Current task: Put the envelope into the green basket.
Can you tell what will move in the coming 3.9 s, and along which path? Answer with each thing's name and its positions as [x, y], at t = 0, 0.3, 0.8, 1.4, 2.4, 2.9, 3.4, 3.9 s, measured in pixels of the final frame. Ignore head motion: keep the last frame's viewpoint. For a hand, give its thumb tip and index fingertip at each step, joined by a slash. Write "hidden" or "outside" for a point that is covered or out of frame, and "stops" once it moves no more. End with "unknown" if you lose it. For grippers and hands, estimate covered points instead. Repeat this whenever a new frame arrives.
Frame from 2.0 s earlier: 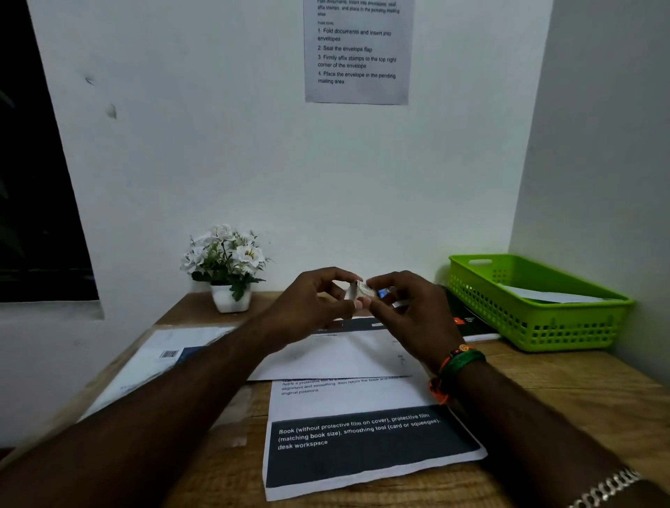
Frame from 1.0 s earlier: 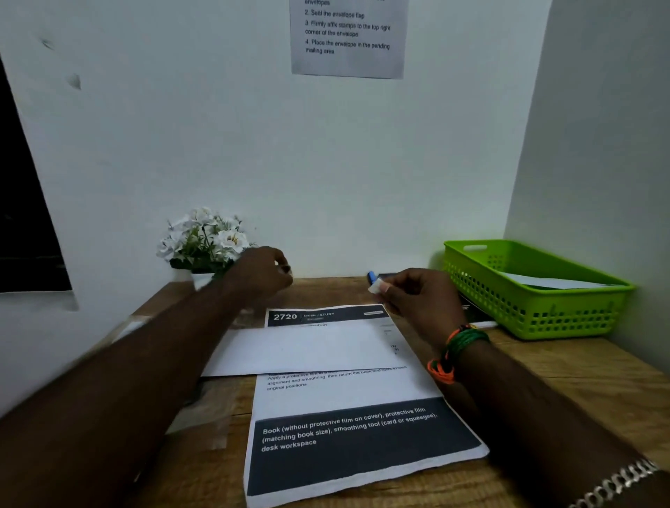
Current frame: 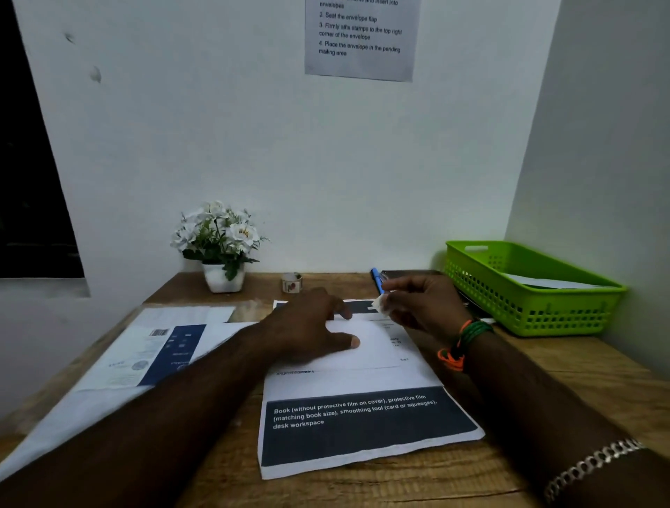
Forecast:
postage stamp: [380, 304] [390, 309] [388, 325] [385, 331] [383, 331] [381, 331] [380, 332] hidden
left hand: [358, 341]/[351, 314] [363, 346]/[355, 324] [365, 340]/[365, 326] [366, 338]/[368, 324] [366, 337]/[371, 323] [366, 337]/[376, 325] stops
right hand: [382, 302]/[383, 291] [393, 307]/[393, 304] [390, 323]/[392, 315] [384, 333]/[387, 323] [382, 326]/[386, 322] stops

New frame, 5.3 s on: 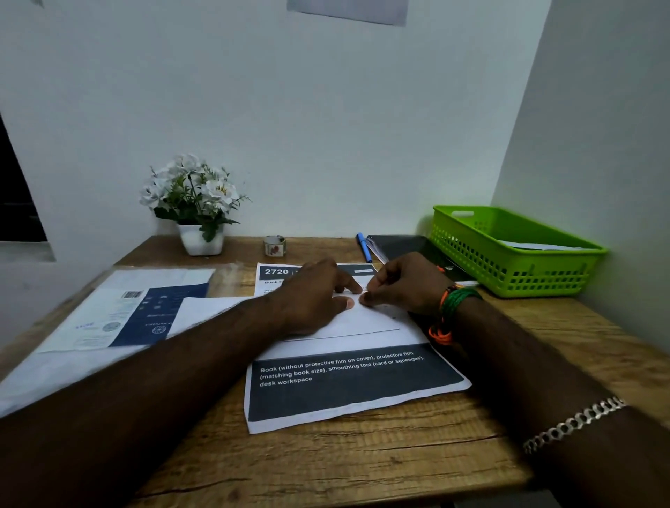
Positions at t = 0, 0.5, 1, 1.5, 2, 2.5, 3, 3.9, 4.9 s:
left hand: [354, 299]/[363, 287] [354, 299]/[363, 288] [354, 298]/[362, 286] [355, 298]/[362, 286] [354, 299]/[361, 288] [354, 300]/[361, 287] [352, 299]/[355, 285] [352, 301]/[353, 278] [272, 288]/[233, 273]
right hand: [360, 301]/[371, 297] [374, 283]/[378, 289] [375, 286]/[385, 292] [378, 304]/[383, 298] [368, 306]/[382, 297] [368, 303]/[384, 292] [357, 282]/[378, 288] [360, 296]/[379, 291] [390, 290]/[398, 308]

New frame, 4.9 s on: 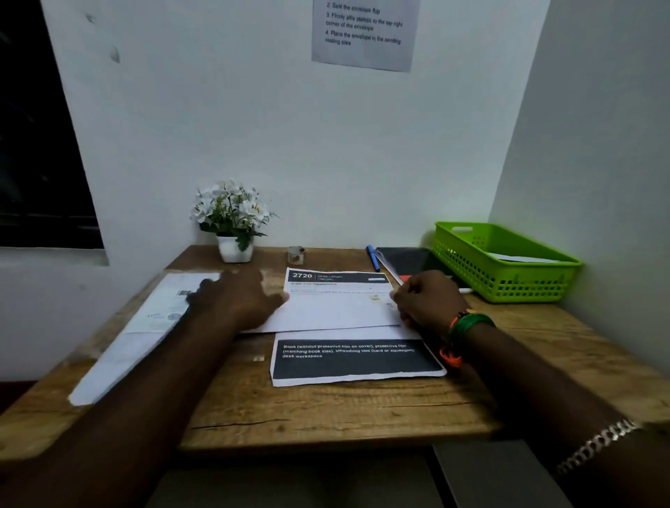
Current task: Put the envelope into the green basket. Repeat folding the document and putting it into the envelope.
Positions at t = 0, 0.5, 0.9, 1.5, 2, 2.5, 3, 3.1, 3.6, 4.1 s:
white envelope: [309, 312] [296, 287] [430, 248] [550, 258] [523, 253] [516, 255] stops
printed document with dark bands: [348, 337] [348, 337] [348, 337] [348, 337] [348, 337] [348, 337] [337, 318] [338, 318] [340, 312] [351, 317]
postage stamp: [375, 299] [376, 273] [526, 252] hidden hidden hidden hidden hidden hidden hidden
left hand: [298, 290]/[264, 277] [226, 263]/[213, 250] [340, 209]/[338, 213] [502, 274]/[496, 255] [503, 273]/[505, 253] [352, 262]/[334, 267] [324, 300]/[306, 262] [324, 299]/[304, 257] [316, 259]/[292, 222] [330, 282]/[331, 269]
right hand: [394, 294]/[400, 308] [370, 298]/[381, 299] [524, 273]/[539, 274] [579, 262]/[586, 268] [545, 250]/[548, 283] [426, 255]/[447, 275] [363, 294]/[367, 269] [364, 294]/[366, 267] [386, 270]/[382, 263] [373, 288]/[358, 268]

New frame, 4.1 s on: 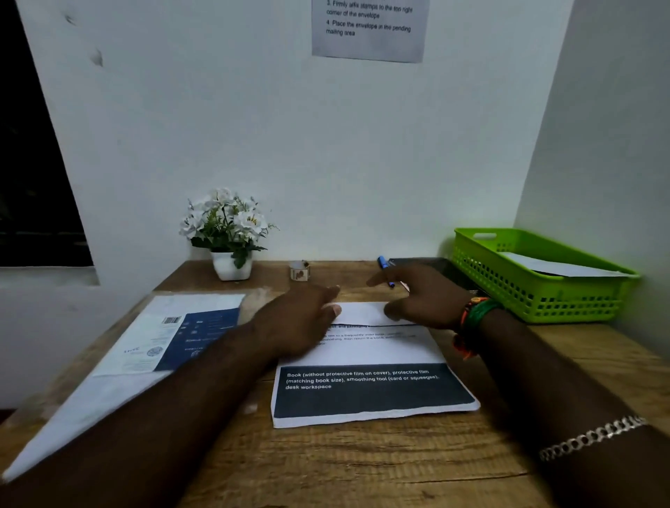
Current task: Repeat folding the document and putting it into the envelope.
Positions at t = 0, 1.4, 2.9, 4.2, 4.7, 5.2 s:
printed document with dark bands: [365, 356] [365, 355] [369, 352] [357, 346] [360, 344] [363, 343]
left hand: [338, 304]/[340, 287] [322, 295]/[308, 298] [316, 277]/[310, 283] [332, 286]/[315, 305] [351, 318]/[343, 306] [350, 321]/[334, 323]
right hand: [389, 310]/[371, 286] [382, 316]/[385, 311] [376, 285]/[386, 289] [393, 292]/[402, 298] [377, 310]/[364, 306] [396, 317]/[393, 319]

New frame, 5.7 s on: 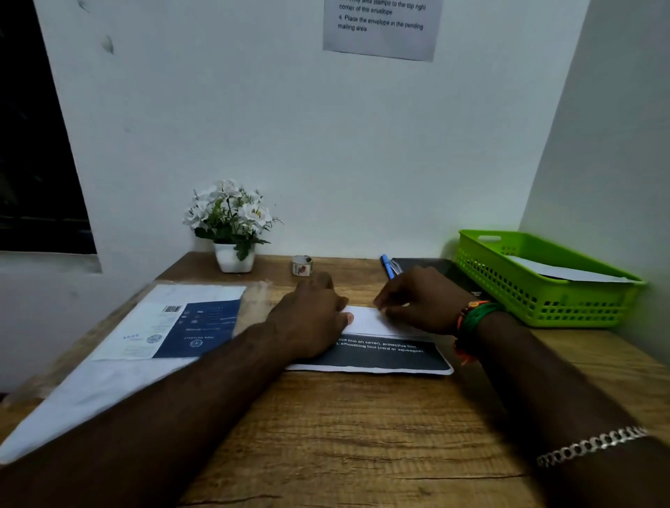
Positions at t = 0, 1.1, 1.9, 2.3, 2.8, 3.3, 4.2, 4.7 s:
printed document with dark bands: [363, 337] [364, 334] [357, 332] [372, 321] [364, 319] [355, 304] [357, 305] [360, 312]
left hand: [354, 314]/[343, 312] [354, 319]/[332, 299] [356, 277]/[355, 277] [300, 261]/[300, 272] [315, 269]/[318, 276] [305, 257]/[308, 264] [322, 293]/[325, 285] [351, 310]/[340, 301]
right hand: [389, 312]/[377, 307] [379, 314]/[377, 306] [367, 288]/[371, 294] [389, 285]/[398, 291] [404, 280]/[412, 288] [424, 255]/[414, 262] [405, 292]/[408, 287] [384, 319]/[391, 309]

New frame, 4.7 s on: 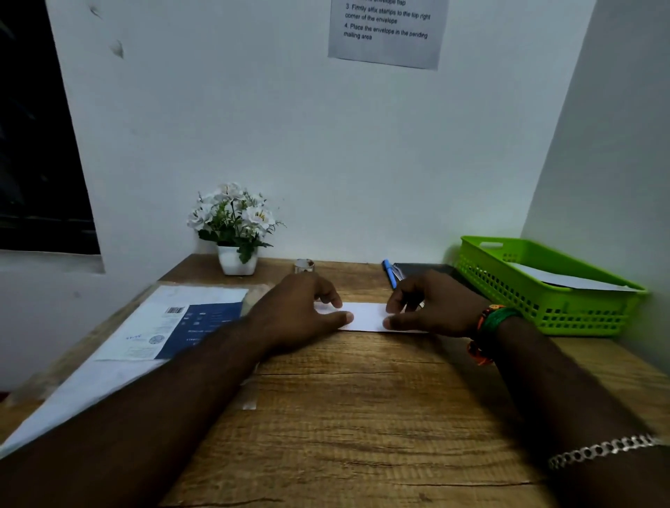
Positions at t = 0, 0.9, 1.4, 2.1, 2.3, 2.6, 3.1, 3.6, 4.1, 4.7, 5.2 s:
printed document with dark bands: [362, 316] [363, 321] [364, 325] [366, 326] [367, 327] [361, 325] [368, 320] [361, 322] [362, 332] [344, 351] [344, 351]
left hand: [353, 315]/[341, 305] [348, 325]/[338, 308] [354, 323]/[353, 315] [358, 328]/[341, 308] [359, 326]/[344, 310] [358, 291]/[352, 296] [328, 289]/[322, 301] [322, 298]/[318, 305] [326, 315]/[328, 311] [230, 334]/[231, 325] [50, 440]/[124, 370]
right hand: [386, 324]/[393, 315] [396, 301]/[400, 304] [377, 319]/[374, 310] [378, 324]/[378, 312] [377, 311]/[382, 310] [369, 299]/[374, 301] [393, 299]/[397, 302] [422, 306]/[425, 307] [390, 323]/[389, 322] [350, 317]/[350, 320] [141, 438]/[123, 396]

